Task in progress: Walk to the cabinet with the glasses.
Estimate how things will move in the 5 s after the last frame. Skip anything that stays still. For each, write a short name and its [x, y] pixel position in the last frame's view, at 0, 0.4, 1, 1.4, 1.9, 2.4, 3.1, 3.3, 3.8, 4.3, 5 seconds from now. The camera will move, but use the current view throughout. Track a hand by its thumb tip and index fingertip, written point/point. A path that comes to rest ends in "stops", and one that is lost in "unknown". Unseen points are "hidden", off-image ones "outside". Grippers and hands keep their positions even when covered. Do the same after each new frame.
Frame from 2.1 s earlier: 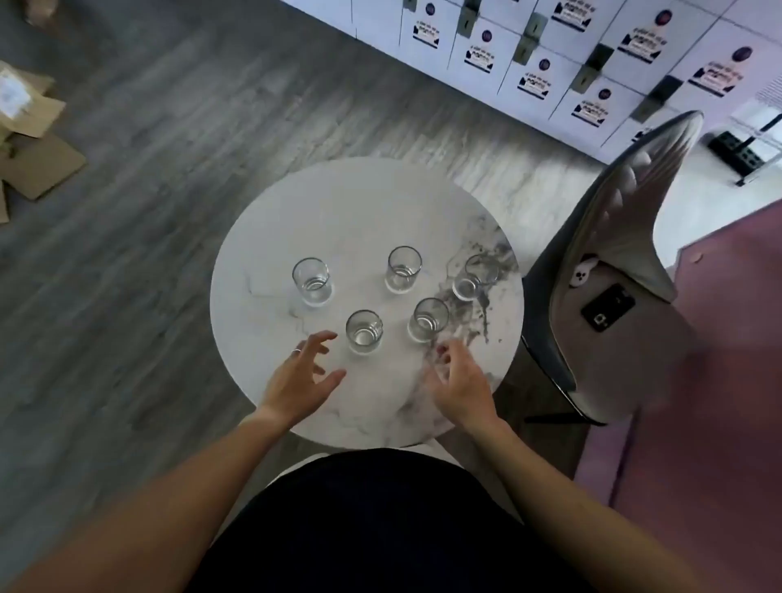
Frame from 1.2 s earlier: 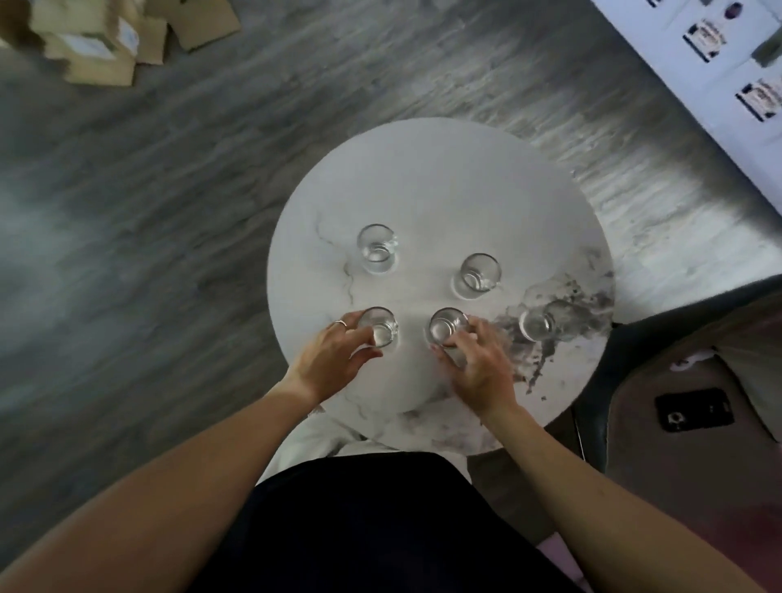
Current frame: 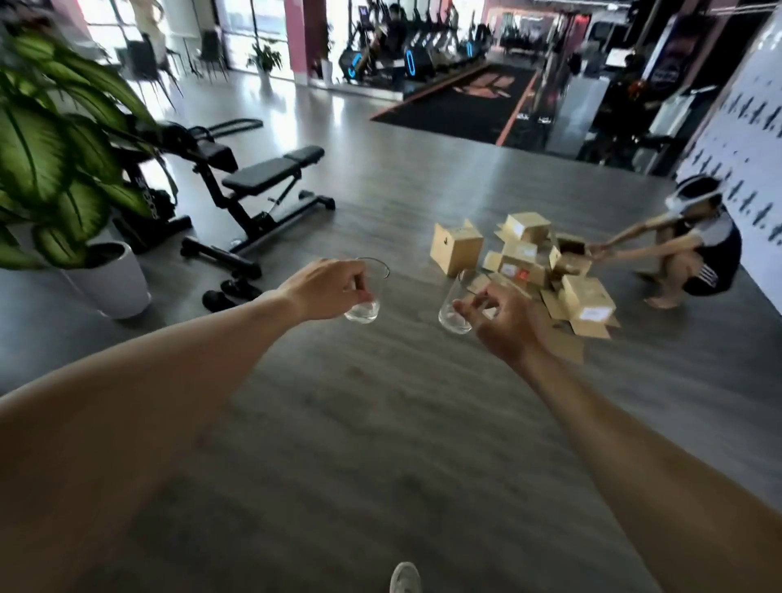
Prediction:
clear drinking glass: [365, 290] [331, 199] [204, 146] [125, 113] [54, 87] outside outside outside outside outside outside
clear drinking glass: [462, 303] [416, 197] [271, 134] [187, 102] [116, 75] [44, 61] outside outside outside outside outside
left hand: [374, 299]/[364, 293] [338, 200]/[326, 199] [214, 147]/[199, 148] [136, 119]/[122, 119] [64, 93]/[50, 93] outside outside outside outside outside outside
right hand: [455, 300]/[470, 310] [408, 200]/[425, 203] [266, 137]/[283, 139] [180, 105]/[198, 107] [111, 81]/[127, 81] [39, 67]/[53, 67] outside outside outside outside outside

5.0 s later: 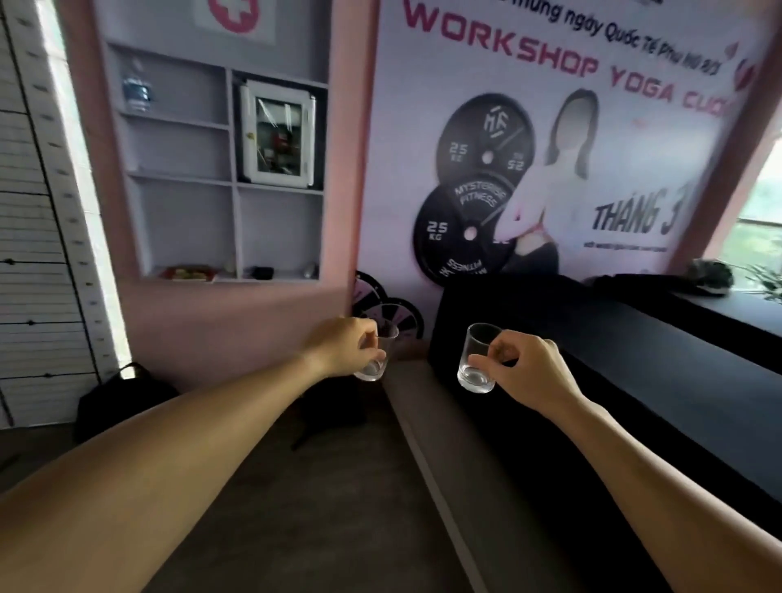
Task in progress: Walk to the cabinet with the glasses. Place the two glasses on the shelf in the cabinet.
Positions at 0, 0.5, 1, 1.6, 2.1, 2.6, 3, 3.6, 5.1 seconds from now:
clear drinking glass: [375, 351] [324, 290] [248, 231] [232, 192] [204, 172] [162, 159] [153, 157] [158, 164] [159, 163]
clear drinking glass: [480, 358] [398, 279] [297, 229] [272, 191] [246, 172] [202, 162] [185, 162] [176, 164] [166, 162]
left hand: [386, 358]/[374, 354] [333, 292]/[323, 291] [254, 235]/[245, 233] [239, 196]/[232, 194] [210, 175]/[202, 174] [167, 161]/[161, 160] [157, 160]/[151, 158] [164, 163]/[152, 161] [160, 162]/[152, 151]
right hand: [473, 365]/[494, 370] [393, 284]/[408, 286] [294, 234]/[305, 235] [268, 196]/[277, 196] [243, 176]/[251, 176] [199, 167]/[207, 166] [182, 165]/[189, 165] [174, 164]/[179, 164] [177, 173]/[168, 172]

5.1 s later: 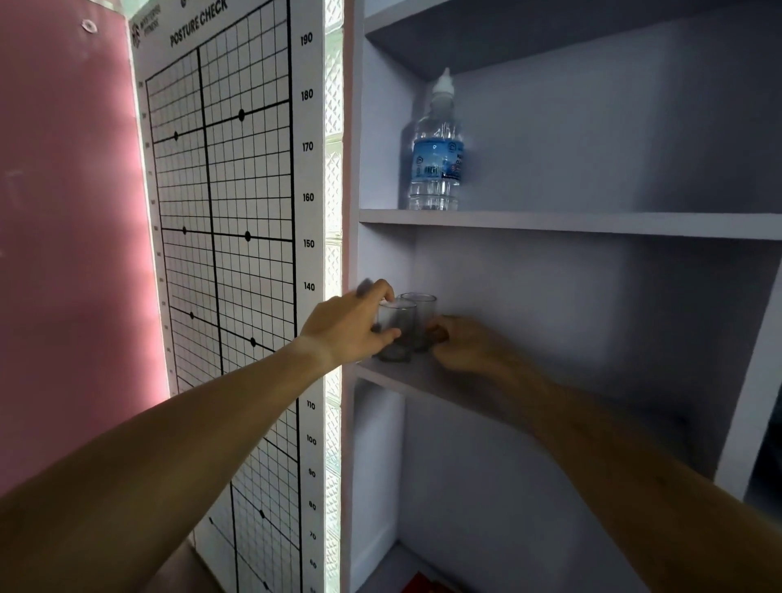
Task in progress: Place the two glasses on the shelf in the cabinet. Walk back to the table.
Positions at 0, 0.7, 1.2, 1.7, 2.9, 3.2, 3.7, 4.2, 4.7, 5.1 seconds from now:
clear drinking glass: [419, 322] [409, 334] hidden hidden hidden hidden hidden hidden hidden hidden
left hand: [399, 327]/[389, 296] [237, 492]/[226, 482] outside unknown
right hand: [442, 351]/[422, 343] [279, 452]/[284, 452] outside outside outside outside outside outside outside outside

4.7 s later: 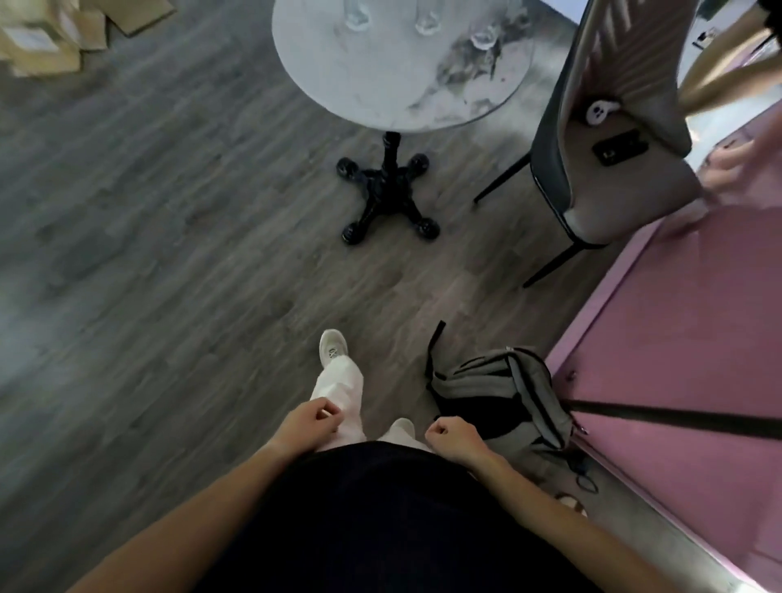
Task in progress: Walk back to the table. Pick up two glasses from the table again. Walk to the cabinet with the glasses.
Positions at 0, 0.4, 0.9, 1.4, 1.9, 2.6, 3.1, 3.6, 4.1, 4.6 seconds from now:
clear drinking glass: [428, 12] [428, 12] [428, 12] [428, 12] [428, 12] [405, 34] [282, 45] outside outside outside
clear drinking glass: [489, 27] [489, 27] [489, 27] [489, 27] [489, 27] [455, 37] [352, 40] outside outside outside
left hand: [343, 417]/[343, 422] [314, 286]/[314, 291] [338, 212]/[332, 219] [388, 106]/[387, 107] outside [410, 22]/[400, 24] [288, 30]/[280, 36] outside outside outside
right hand: [423, 429]/[433, 450] [419, 306]/[413, 314] [441, 203]/[433, 211] [469, 76]/[468, 75] [483, 15]/[487, 16] [448, 19]/[457, 32] [354, 30]/[361, 33] outside outside outside

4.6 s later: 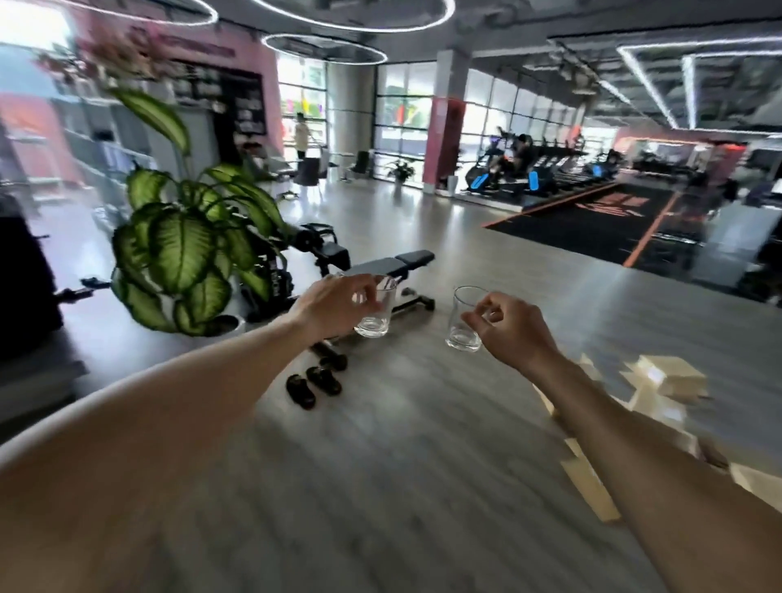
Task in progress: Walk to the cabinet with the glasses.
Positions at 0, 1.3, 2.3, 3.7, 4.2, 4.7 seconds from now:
clear drinking glass: [375, 307] [105, 186] [17, 153] outside outside outside
clear drinking glass: [467, 318] [169, 193] [78, 149] outside outside outside
left hand: [386, 304]/[376, 303] [115, 185]/[103, 184] [23, 153]/[13, 153] outside outside outside
right hand: [463, 314]/[473, 318] [167, 191]/[175, 192] [74, 149]/[82, 151] outside outside outside

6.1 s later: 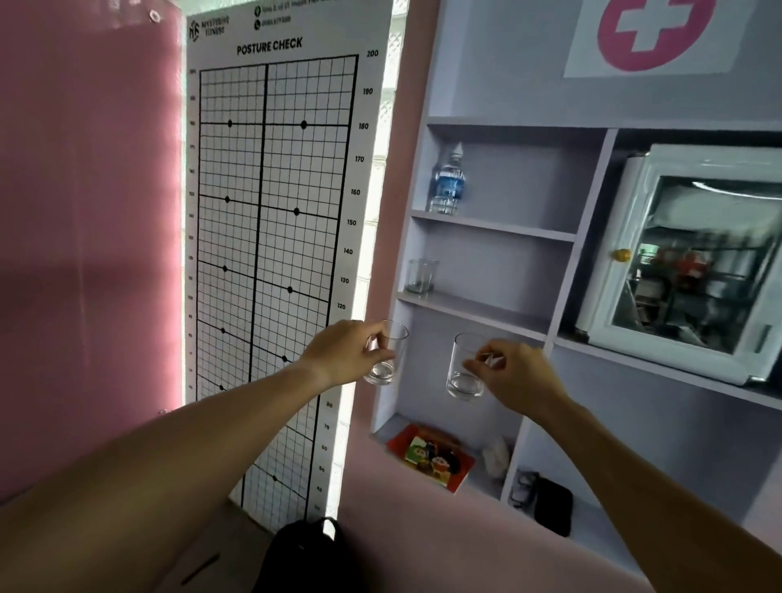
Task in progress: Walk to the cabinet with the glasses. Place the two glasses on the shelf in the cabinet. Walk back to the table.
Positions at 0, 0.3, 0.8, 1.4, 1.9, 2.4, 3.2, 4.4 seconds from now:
clear drinking glass: [384, 353] [406, 303] [443, 282] [440, 278] [442, 278] [435, 277] hidden hidden
clear drinking glass: [468, 366] [463, 302] [466, 284] [461, 280] [459, 279] [451, 277] hidden hidden
left hand: [395, 355]/[381, 350] [414, 304]/[403, 300] [447, 280]/[437, 277] [448, 278]/[438, 264] [446, 279]/[434, 269] [431, 290]/[425, 285] [200, 361]/[182, 361] unknown
right hand: [462, 363]/[475, 368] [462, 299]/[470, 303] [464, 281]/[468, 283] [454, 274]/[464, 268] [462, 284]/[456, 276] [447, 289]/[449, 290] [287, 336]/[294, 335] outside

